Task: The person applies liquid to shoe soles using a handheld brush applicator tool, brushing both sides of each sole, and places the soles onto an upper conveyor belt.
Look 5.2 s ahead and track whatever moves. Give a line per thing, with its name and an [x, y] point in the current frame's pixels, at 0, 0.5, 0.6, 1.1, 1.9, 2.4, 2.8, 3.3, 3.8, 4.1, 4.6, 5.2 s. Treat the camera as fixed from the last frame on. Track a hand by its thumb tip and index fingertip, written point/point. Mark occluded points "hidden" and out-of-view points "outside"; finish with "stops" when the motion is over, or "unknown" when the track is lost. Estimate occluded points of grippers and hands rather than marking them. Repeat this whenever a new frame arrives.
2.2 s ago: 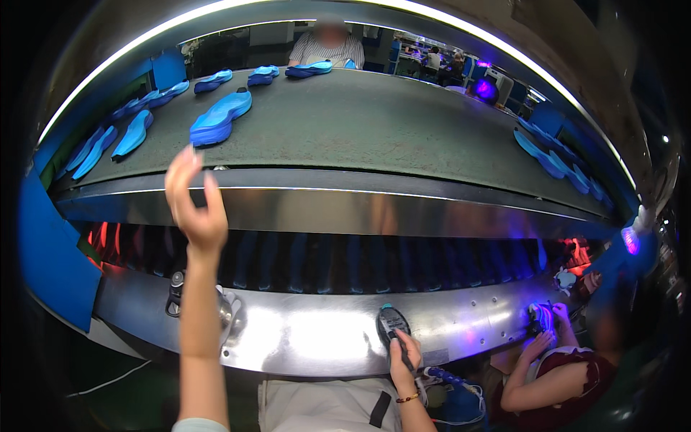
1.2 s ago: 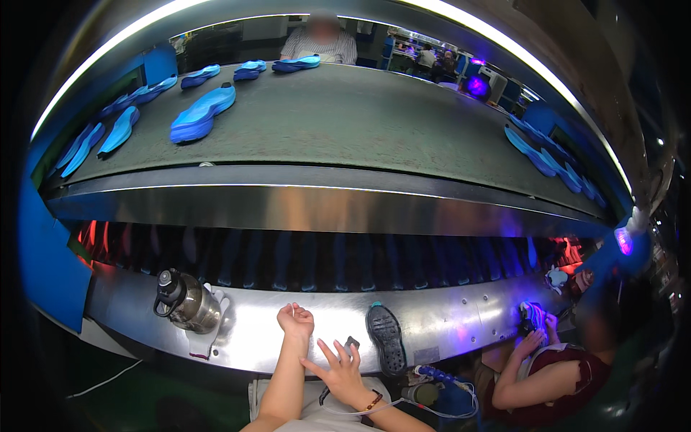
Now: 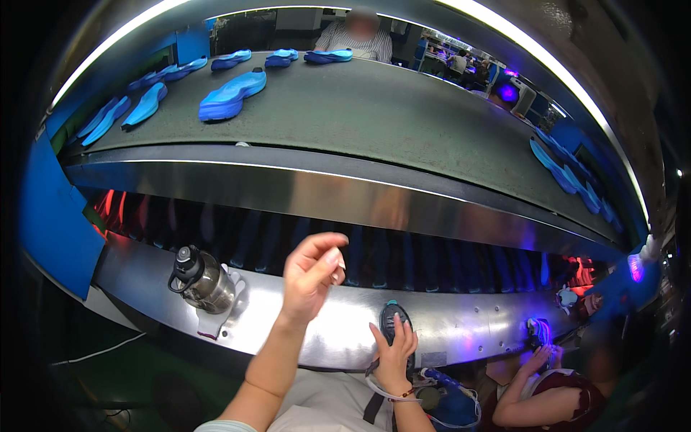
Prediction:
blue shoe sole with black toe tip: [231, 96] [231, 96] [231, 96] [231, 96] [225, 94] [226, 95] [230, 94] [224, 105] [196, 221] [301, 324] [363, 324] [346, 312]
black brush applicator with hose: [380, 356] [378, 360] [380, 359] [382, 356] [393, 349] [393, 351] [396, 350] [389, 343] [409, 346] [423, 340] [402, 314] [368, 325]
left hand: [326, 250]/[329, 235] [274, 308]/[304, 295] [328, 328]/[338, 305] [320, 328]/[330, 272] [218, 121]/[204, 101] [216, 120]/[201, 103] [216, 119]/[201, 101] [210, 117]/[198, 118] [161, 275]/[201, 248] [293, 324]/[315, 320] [323, 302]/[376, 311] [313, 294]/[355, 294]
right hand: [382, 350]/[368, 328] [382, 351]/[370, 328] [383, 351]/[371, 328] [387, 348]/[379, 323] [389, 345]/[395, 323] [389, 347]/[395, 327] [390, 348]/[396, 326] [385, 341]/[392, 323] [399, 338]/[408, 324] [425, 331]/[416, 330] [404, 321]/[401, 310] [359, 323]/[360, 313]

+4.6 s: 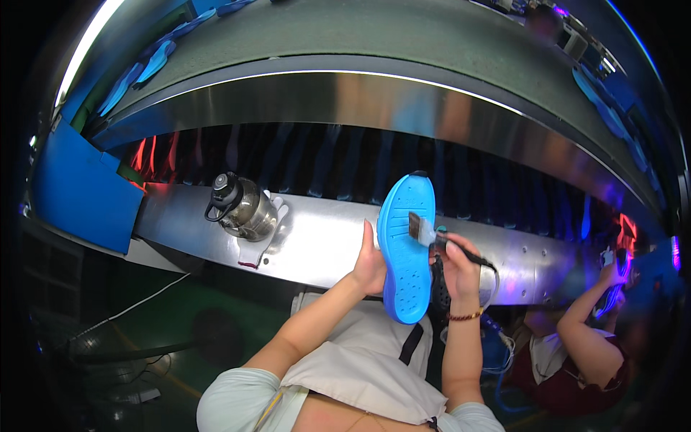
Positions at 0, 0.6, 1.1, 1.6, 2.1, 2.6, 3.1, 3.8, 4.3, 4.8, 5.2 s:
blue shoe sole with black toe tip: [407, 248] [390, 235] [394, 250] [390, 233] [353, 205] [347, 193] [366, 173] [437, 241] [418, 241] [393, 248] [386, 244]
black brush applicator with hose: [449, 242] [412, 249] [421, 241] [440, 239] [445, 285] [440, 293] [437, 261] [451, 286] [464, 277] [448, 257] [444, 262]
left hand: [366, 223]/[422, 237] [356, 215]/[401, 217] [353, 216]/[410, 224] [345, 208]/[402, 211] [295, 202]/[377, 185] [280, 191]/[365, 169] [302, 185]/[385, 168] [402, 227]/[418, 237] [377, 209]/[396, 228] [354, 199]/[411, 213] [337, 201]/[400, 201]
right hand: [450, 250]/[448, 237] [402, 247]/[404, 235] [413, 241]/[410, 230] [426, 253]/[422, 242] [422, 290]/[421, 278] [422, 298]/[419, 284] [439, 267]/[436, 252] [438, 297]/[432, 285] [448, 295]/[443, 283] [434, 258]/[434, 246] [420, 274]/[420, 261]

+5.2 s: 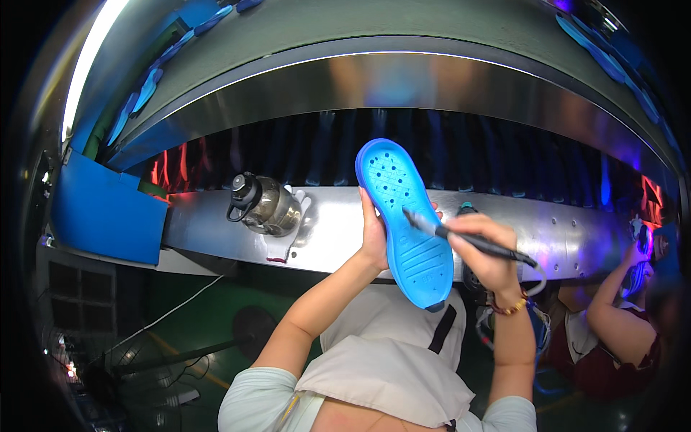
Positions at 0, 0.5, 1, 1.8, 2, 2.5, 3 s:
blue shoe sole with black toe tip: [405, 224] [367, 200] [396, 151] [457, 219] [444, 234] [420, 223] [387, 230]
black brush applicator with hose: [466, 238] [461, 291] [462, 247] [458, 280] [475, 276] [493, 254] [460, 276]
left hand: [354, 186]/[418, 180] [303, 177]/[373, 147] [338, 181]/[402, 151] [426, 189]/[449, 203] [428, 204]/[441, 220] [395, 200]/[418, 207] [349, 222]/[378, 222]
right hand: [442, 252]/[441, 238] [447, 287]/[444, 275] [457, 260]/[455, 245] [453, 289]/[446, 280] [463, 290]/[453, 281] [481, 266]/[471, 247] [467, 269]/[463, 257]

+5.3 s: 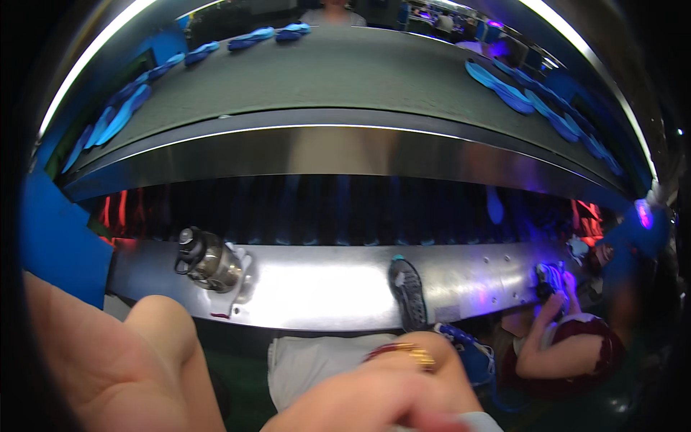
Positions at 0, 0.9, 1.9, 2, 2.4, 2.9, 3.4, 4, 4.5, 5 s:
blue shoe sole with black toe tip: [499, 87] [499, 87] [498, 83] [501, 84] [552, 122] [347, 292] [322, 279] [350, 277] [334, 289] [342, 288]
black brush applicator with hose: hidden hidden hidden hidden hidden hidden hidden hidden [418, 283] [432, 310]

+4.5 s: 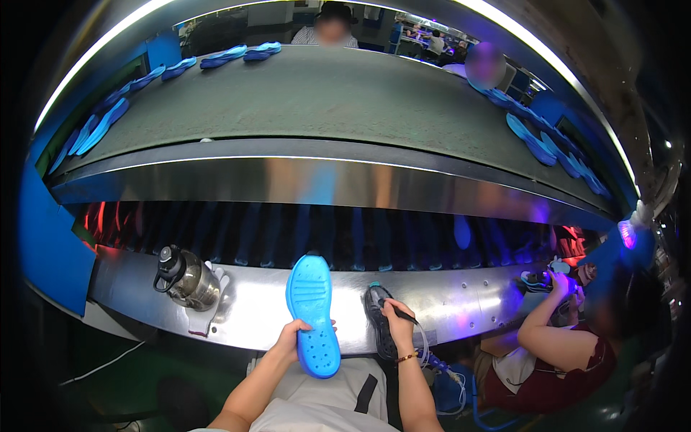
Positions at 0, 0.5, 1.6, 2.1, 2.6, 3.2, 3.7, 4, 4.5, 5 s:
blue shoe sole with black toe tip: [313, 315] [322, 317] [322, 317] [322, 317] [322, 317] [322, 317] [322, 317] [318, 317] [317, 316] [299, 328]
black brush applicator with hose: [396, 310] [410, 335] [403, 333] [403, 332] [403, 331] [406, 333] [404, 331] [411, 331] [412, 330] [418, 336]
left hand: [309, 327]/[328, 316] [252, 309]/[252, 275] outside unknown
right hand: [387, 305]/[386, 300] [404, 324]/[402, 321] [399, 324]/[397, 320] [398, 324]/[396, 320] [397, 323]/[394, 319] [400, 323]/[397, 319] [399, 322]/[396, 318] [405, 323]/[403, 320] [407, 321]/[405, 318] [412, 323]/[408, 322]

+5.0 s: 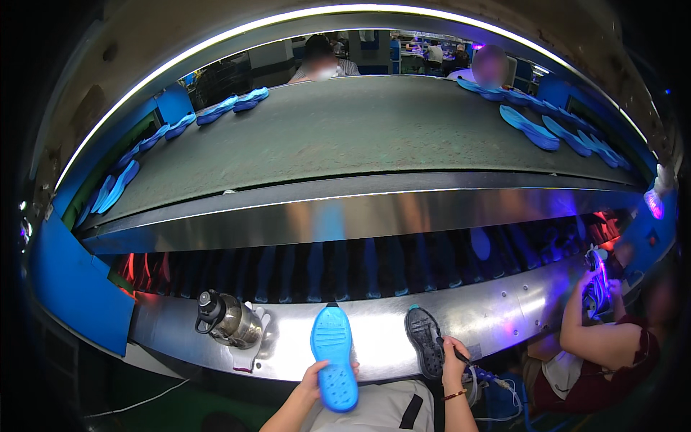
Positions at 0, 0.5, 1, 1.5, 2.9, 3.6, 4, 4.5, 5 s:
blue shoe sole with black toe tip: [335, 357] [368, 327] [374, 334] [380, 336] [376, 340] [330, 303] [337, 300] [345, 298] [400, 324]
black brush applicator with hose: [456, 352] [428, 362] [442, 365] [441, 331] [409, 324] [418, 377] [431, 347] [432, 371] [434, 378]
left hand: [325, 362]/[350, 356] [353, 333]/[381, 320] [361, 355]/[395, 329] [339, 318]/[393, 325] [329, 316]/[382, 312] [277, 305]/[345, 279] [278, 297]/[344, 275] [280, 287]/[353, 269] [371, 333]/[395, 321]
right hand: [448, 340]/[444, 339] [424, 356]/[424, 343] [435, 354]/[435, 339] [442, 334]/[439, 323] [400, 342]/[393, 332] [410, 382]/[403, 373] [423, 357]/[420, 346] [433, 374]/[424, 359] [424, 388]/[415, 379]

